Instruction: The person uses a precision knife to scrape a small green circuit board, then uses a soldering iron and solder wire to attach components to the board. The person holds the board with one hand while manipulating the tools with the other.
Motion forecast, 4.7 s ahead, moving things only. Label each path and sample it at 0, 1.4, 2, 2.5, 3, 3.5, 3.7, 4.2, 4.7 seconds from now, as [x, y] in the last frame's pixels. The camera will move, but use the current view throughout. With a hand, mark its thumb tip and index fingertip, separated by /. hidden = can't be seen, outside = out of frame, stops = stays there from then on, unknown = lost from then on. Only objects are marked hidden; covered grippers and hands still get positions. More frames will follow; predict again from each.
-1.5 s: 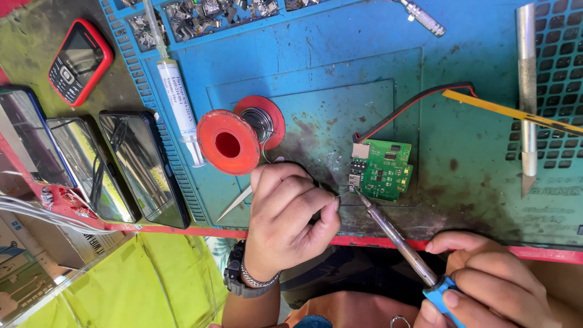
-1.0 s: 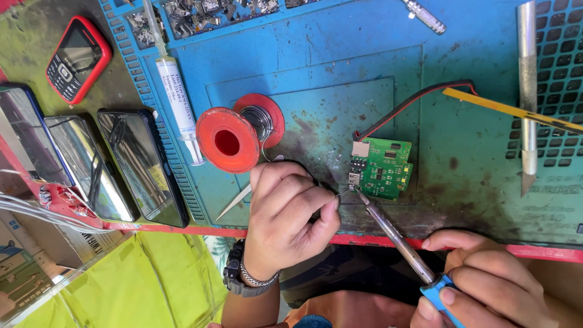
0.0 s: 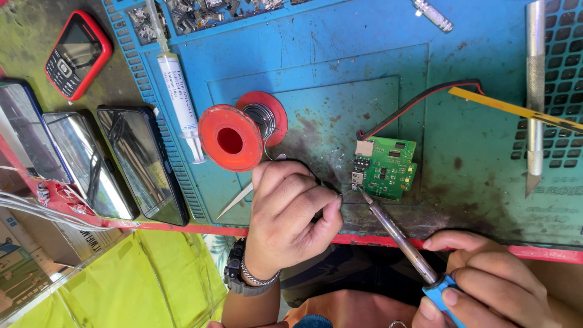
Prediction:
blue-handled soldering iron: [436, 284] [439, 289] [501, 285] [509, 283] [515, 292] [483, 291] [478, 290] stops
small green circuit board with wired yellow strip: [384, 167] [384, 167] [389, 171] [395, 174] [386, 172] [380, 174] stops
left hand: [334, 195]/[331, 200] [334, 195]/[330, 203] [329, 196]/[360, 174] [365, 189]/[365, 168] [363, 186]/[359, 167] [360, 187]/[355, 174] stops
right hand: [431, 298]/[447, 295] [433, 303]/[449, 296] [501, 303]/[535, 292] [534, 304]/[507, 273] [534, 306]/[527, 274] [481, 312]/[488, 280] [477, 310]/[483, 288] [476, 309]/[483, 280] [477, 308]/[485, 279]

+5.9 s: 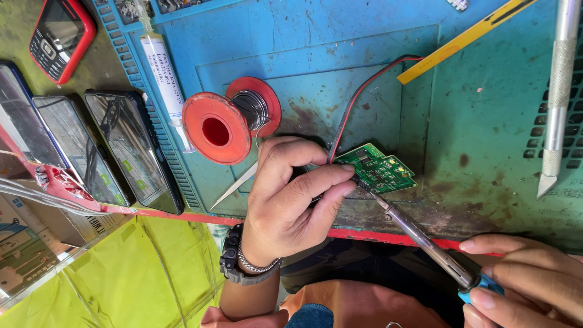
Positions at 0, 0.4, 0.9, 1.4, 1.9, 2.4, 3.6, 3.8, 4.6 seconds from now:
right hand: [469, 301]/[476, 289] [484, 308]/[490, 278] [483, 305]/[490, 280] [484, 302]/[486, 278] [481, 301]/[486, 279] [478, 299]/[484, 285] [481, 306]/[490, 296] [490, 308]/[489, 289] [488, 299]/[488, 289]

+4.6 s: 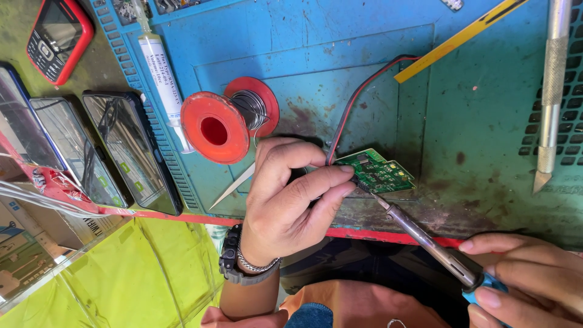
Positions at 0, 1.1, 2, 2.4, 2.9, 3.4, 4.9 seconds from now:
right hand: [485, 295]/[485, 286] [487, 300]/[483, 280] [482, 289]/[497, 313] [489, 303]/[485, 291] [484, 305]/[486, 292] [489, 312]/[495, 295] [476, 310]/[484, 289]

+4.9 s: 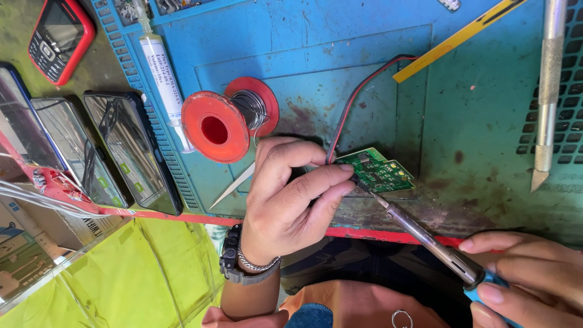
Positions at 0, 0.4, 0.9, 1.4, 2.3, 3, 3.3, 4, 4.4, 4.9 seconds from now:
blue-handled soldering iron: [479, 282] [505, 291] [521, 279] [573, 274] [542, 280] [541, 283] [538, 280] [540, 282] [541, 280] [536, 289]
small green circuit board with wired yellow strip: [373, 171] [371, 166] [367, 163] [350, 212] [341, 204] [347, 203] [348, 204] [353, 199] [351, 201] [343, 206]
left hand: [348, 181]/[349, 169] [348, 176]/[345, 163] [335, 184]/[346, 164] [331, 216]/[333, 198] [328, 218]/[333, 202] [342, 216]/[343, 204] [343, 218]/[345, 206] [352, 209]/[349, 207] [353, 216]/[351, 215] [344, 215]/[339, 218]
right hand: [477, 308]/[485, 285] [513, 305]/[529, 303] [538, 311]/[558, 282] outside [571, 312]/outside [570, 315]/outside [567, 311]/outside [567, 310]/outside [565, 311]/outside [564, 319]/outside

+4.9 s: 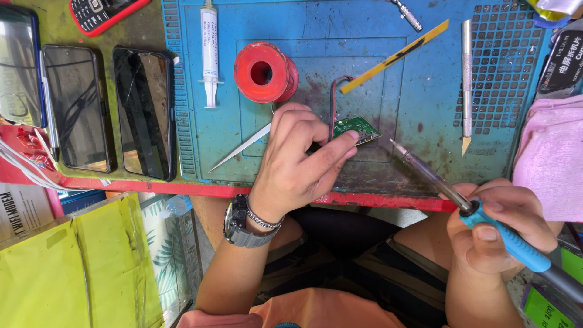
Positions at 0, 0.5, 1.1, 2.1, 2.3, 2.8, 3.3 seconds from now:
blue-handled soldering iron: [471, 211] [472, 218] [477, 215] [475, 213] [476, 212] outside hidden
small green circuit board with wired yellow strip: [355, 131] [361, 134] [357, 131] [356, 128] [356, 128] [365, 139] [356, 144]
left hand: [352, 144]/[354, 136] [368, 155]/[370, 145] [355, 145]/[358, 133] [350, 139]/[349, 127] [347, 139]/[347, 123] [361, 156]/[362, 159] [362, 168]/[361, 159]
right hand: [489, 224]/[500, 214] [490, 231]/[494, 217] [499, 229]/[506, 218] [502, 231]/[506, 210] [498, 229]/[502, 208] outside unknown

